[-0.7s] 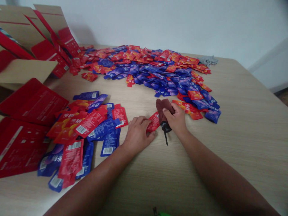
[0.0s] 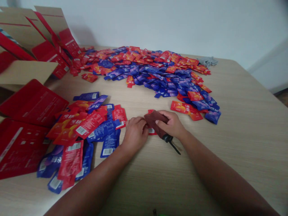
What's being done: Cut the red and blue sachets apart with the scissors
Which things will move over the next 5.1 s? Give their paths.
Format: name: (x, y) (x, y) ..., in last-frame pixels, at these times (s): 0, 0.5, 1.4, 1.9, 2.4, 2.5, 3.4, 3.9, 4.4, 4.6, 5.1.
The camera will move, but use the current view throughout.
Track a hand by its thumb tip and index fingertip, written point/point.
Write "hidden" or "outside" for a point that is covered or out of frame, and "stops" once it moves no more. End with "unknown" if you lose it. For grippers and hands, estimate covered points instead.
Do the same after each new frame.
brown cloth pouch with black strap: (158, 123) (160, 116) (155, 120) (159, 115) (159, 115) (160, 115) (160, 115) (159, 114) (158, 113) (159, 113) (155, 119)
red sachet: (151, 125) (152, 125) (150, 128) (151, 125) (152, 125) (152, 125) (153, 124) (151, 128) (106, 124) (82, 122) (106, 136)
left hand: (146, 127)/(149, 127) (152, 132)/(151, 128) (153, 131)/(150, 127) (152, 131)/(151, 127) (152, 131)/(151, 127) (152, 131)/(151, 127) (152, 131)/(151, 124) (146, 129)/(151, 119) unknown
right hand: (158, 122)/(153, 117) (160, 115)/(158, 109) (157, 120)/(152, 109) (160, 114)/(157, 106) (160, 114)/(157, 106) (161, 114)/(158, 106) (161, 113)/(158, 106) (161, 113)/(157, 106) (160, 113)/(157, 105) (160, 113)/(157, 105) (156, 119)/(151, 114)

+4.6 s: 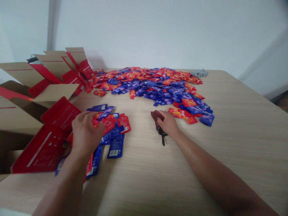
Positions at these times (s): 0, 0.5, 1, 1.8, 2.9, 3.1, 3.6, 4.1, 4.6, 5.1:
brown cloth pouch with black strap: (158, 119) (154, 124) (154, 124) (157, 120) (156, 125) (152, 129) (157, 122) (153, 129) (156, 123) (157, 122)
red sachet: (97, 123) (114, 135) stops
left hand: (102, 122)/(100, 115) (155, 108)/(153, 104) (154, 103)/(153, 104) (147, 121)/(148, 122) (154, 143)/(158, 140) (154, 143)/(158, 144) (154, 144)/(158, 142) (153, 144)/(157, 143) (153, 143)/(158, 141) (153, 143)/(158, 140)
right hand: (159, 119)/(156, 112) (155, 124)/(151, 119) (155, 125)/(151, 120) (158, 120)/(155, 116) (157, 124)/(153, 119) (155, 131)/(148, 126) (157, 121)/(154, 117) (155, 129)/(149, 125) (157, 123)/(154, 119) (157, 122)/(154, 118)

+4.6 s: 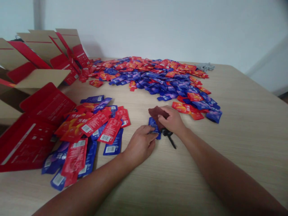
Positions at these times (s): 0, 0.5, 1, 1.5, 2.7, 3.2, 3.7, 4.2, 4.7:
brown cloth pouch with black strap: (159, 117) (159, 116) (156, 123) (157, 123) (157, 121) (159, 118) (158, 120) (158, 120) (159, 118)
blue sachet: (154, 128) (155, 127) (155, 132) (155, 133) (158, 134) (156, 128) (158, 134) (158, 134) (157, 129)
right hand: (160, 117)/(156, 113) (160, 116)/(156, 112) (158, 121)/(152, 117) (158, 123)/(153, 118) (159, 121)/(153, 117) (160, 117)/(157, 113) stops

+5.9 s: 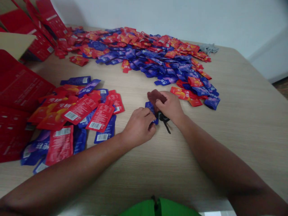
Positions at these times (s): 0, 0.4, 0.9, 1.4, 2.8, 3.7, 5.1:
brown cloth pouch with black strap: (157, 102) (166, 96) (159, 106) (154, 107) (156, 103) (153, 106) (156, 101)
left hand: (153, 125)/(156, 123) (151, 128)/(163, 120) (150, 120)/(152, 112) (147, 117)/(147, 113) (148, 118)/(150, 114) stops
right hand: (158, 102)/(155, 98) (167, 94)/(166, 92) (160, 103)/(158, 98) (155, 106)/(153, 103) (157, 101)/(154, 97) (154, 106)/(151, 100) (157, 100)/(155, 96)

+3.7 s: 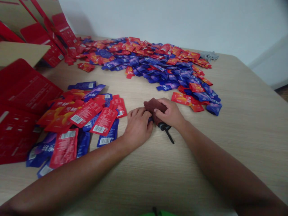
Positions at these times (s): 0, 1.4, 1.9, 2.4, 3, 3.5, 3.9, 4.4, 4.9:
brown cloth pouch with black strap: (156, 111) (158, 106) (158, 105) (158, 106) (158, 105) (159, 105) (172, 98) (170, 99) (156, 111)
blue sachet: (151, 118) (152, 113) (152, 113) (151, 113) (152, 113) (152, 113) (154, 115) (156, 112) (147, 112)
left hand: (151, 122)/(152, 119) (151, 122)/(153, 117) (151, 122)/(153, 117) (151, 122)/(152, 117) (151, 122)/(153, 117) (151, 121)/(153, 117) (151, 121)/(152, 108) (149, 124)/(157, 117) (155, 127)/(155, 126)
right hand: (156, 110)/(154, 105) (159, 105)/(157, 101) (159, 105)/(157, 101) (159, 105)/(157, 101) (159, 105)/(157, 101) (160, 105)/(157, 101) (174, 95)/(173, 93) (170, 97)/(170, 95) (158, 110)/(155, 106)

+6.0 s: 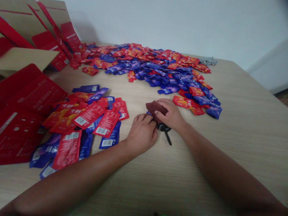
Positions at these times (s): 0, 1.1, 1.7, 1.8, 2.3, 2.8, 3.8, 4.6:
brown cloth pouch with black strap: (157, 112) (163, 107) (162, 107) (161, 108) (162, 108) (158, 111) (157, 112) (168, 104)
right hand: (158, 111)/(155, 104) (163, 106)/(161, 102) (162, 107)/(159, 102) (161, 108)/(158, 102) (162, 107)/(159, 102) (160, 109)/(156, 104) (159, 111)/(154, 104) (168, 102)/(168, 100)

